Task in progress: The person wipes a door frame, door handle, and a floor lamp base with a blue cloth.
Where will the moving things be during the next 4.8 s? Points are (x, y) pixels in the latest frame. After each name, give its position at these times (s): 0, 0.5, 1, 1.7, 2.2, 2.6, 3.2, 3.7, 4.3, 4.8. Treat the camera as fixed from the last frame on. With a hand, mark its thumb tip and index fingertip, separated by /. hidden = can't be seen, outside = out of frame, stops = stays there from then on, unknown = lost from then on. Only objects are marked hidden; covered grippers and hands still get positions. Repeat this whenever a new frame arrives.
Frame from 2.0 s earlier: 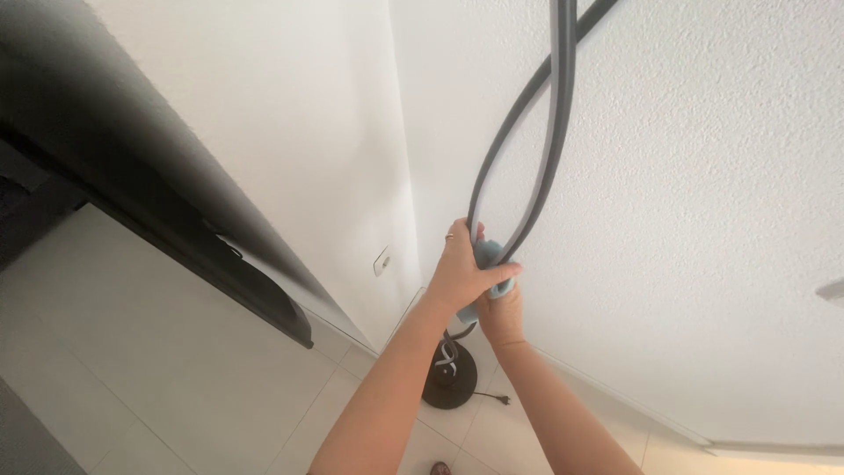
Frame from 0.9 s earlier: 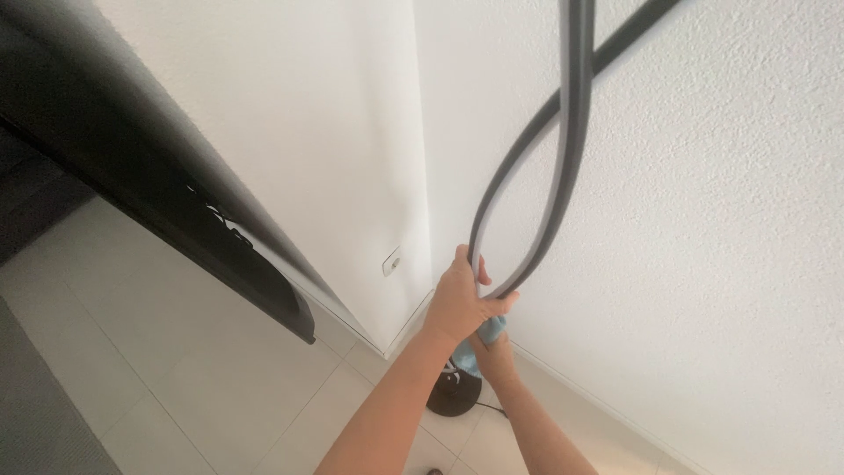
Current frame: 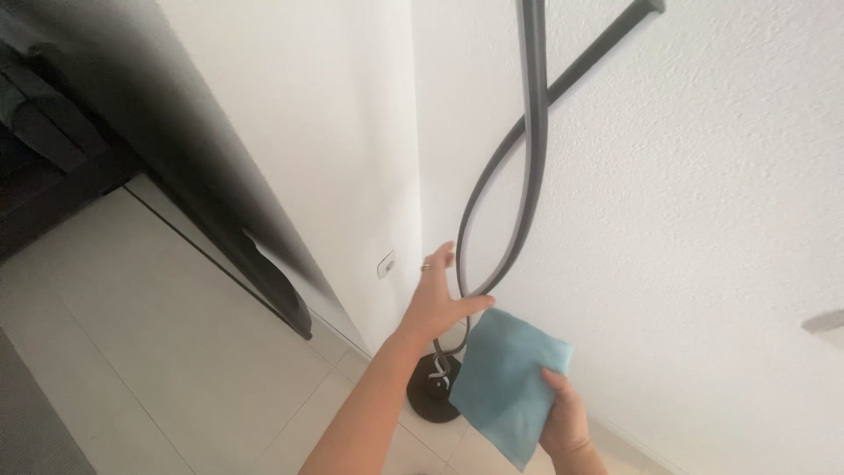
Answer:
blue cloth: (509, 383) (467, 388) (427, 401) (430, 409) (623, 171) (637, 189) (547, 267) (553, 228) (593, 211) (532, 302)
black twisted floor lamp: (468, 301) (408, 283) (408, 283) (408, 283) (527, 342) (533, 315) (530, 307) (534, 318) (530, 323) (525, 319)
left hand: (493, 303)/(451, 247) (437, 349)/(440, 339) (410, 380)/(433, 365) (415, 389)/(430, 370) (653, 182)/(615, 152) (658, 192)/(635, 170) (554, 266)/(549, 250) (549, 239)/(558, 252) (589, 204)/(589, 200) (529, 297)/(531, 306)
right hand: (545, 369)/(528, 360) (516, 357)/(491, 350) (480, 363)/(441, 362) (503, 358)/(508, 342) (653, 259)/(606, 251) (646, 261)/(605, 247) (650, 251)/(602, 274) (651, 248)/(608, 278) (646, 252)/(602, 274) (660, 251)/(613, 279)

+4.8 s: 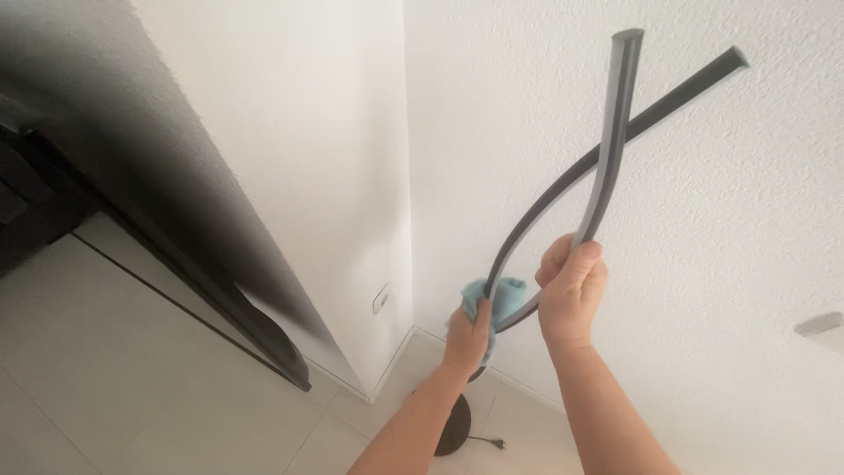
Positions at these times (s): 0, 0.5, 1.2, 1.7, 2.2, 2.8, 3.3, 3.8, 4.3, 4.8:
blue cloth: (491, 303) (477, 336) (460, 371) (415, 367) (459, 419) (460, 343) (523, 353) (516, 378) (519, 401) (520, 406)
black twisted floor lamp: (491, 330) (487, 338) (504, 366) (472, 333) (462, 289) (463, 323) (488, 314) (515, 335) (532, 333) (538, 332)
left hand: (487, 300)/(490, 307) (481, 331)/(483, 331) (448, 365)/(452, 367) (375, 345)/(403, 349) (426, 372)/(422, 381) (449, 321)/(455, 314) (464, 313)/(496, 311) (506, 334)/(529, 334) (527, 352)/(532, 339) (543, 363)/(536, 339)
right hand: (596, 244)/(560, 274) (619, 263)/(568, 289) (669, 319)/(612, 328) (579, 256)/(543, 236) (492, 416)/(468, 411) (437, 350)/(475, 306) (495, 357)/(517, 339) (494, 379)/(516, 364) (486, 394)/(510, 386) (505, 402)/(517, 382)

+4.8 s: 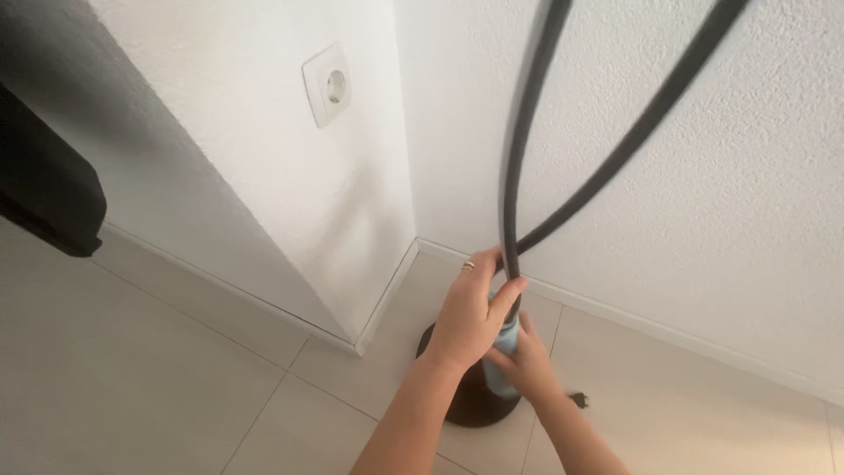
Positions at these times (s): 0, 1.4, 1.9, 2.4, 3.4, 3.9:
blue cloth: (502, 354) (482, 400) (486, 433) (528, 406) (526, 406) (533, 392)
black twisted floor lamp: (510, 255) (539, 267) (551, 269) (533, 258) (489, 284) (488, 291)
left hand: (520, 279)/(508, 254) (560, 293)/(544, 273) (577, 295)/(558, 278) (550, 295)/(530, 276) (528, 306)/(515, 291) (531, 316)/(517, 299)
right hand: (485, 353)/(495, 328) (482, 420)/(509, 381) (484, 462)/(491, 425) (536, 426)/(523, 398) (519, 409)/(505, 400) (510, 388)/(499, 363)

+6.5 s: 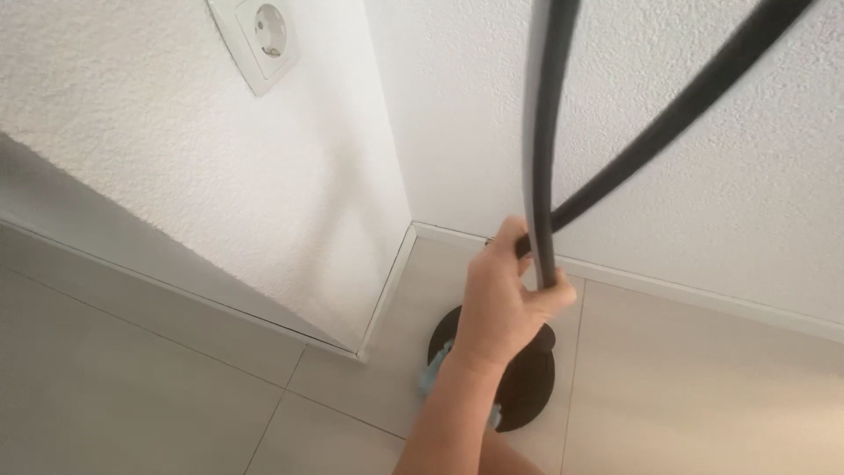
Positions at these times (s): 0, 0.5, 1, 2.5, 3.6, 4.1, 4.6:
blue cloth: hidden (538, 429) (534, 364) hidden hidden hidden hidden
black twisted floor lamp: (541, 234) (539, 240) (560, 241) (544, 249) (534, 248) (547, 244) (529, 237)
left hand: (563, 268)/(542, 260) (563, 278)/(550, 258) (584, 280)/(568, 265) (573, 287)/(561, 256) (559, 282)/(539, 270) (567, 280)/(548, 270) (564, 271)/(548, 248)

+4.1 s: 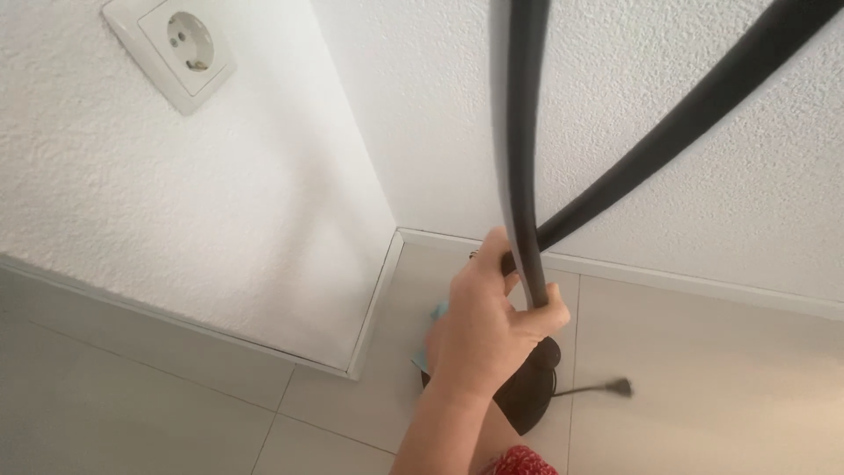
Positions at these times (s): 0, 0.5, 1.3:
black twisted floor lamp: (526, 251) (508, 243) (559, 239)
left hand: (549, 288)/(527, 278) (546, 279)/(529, 254) (594, 280)/(575, 257)

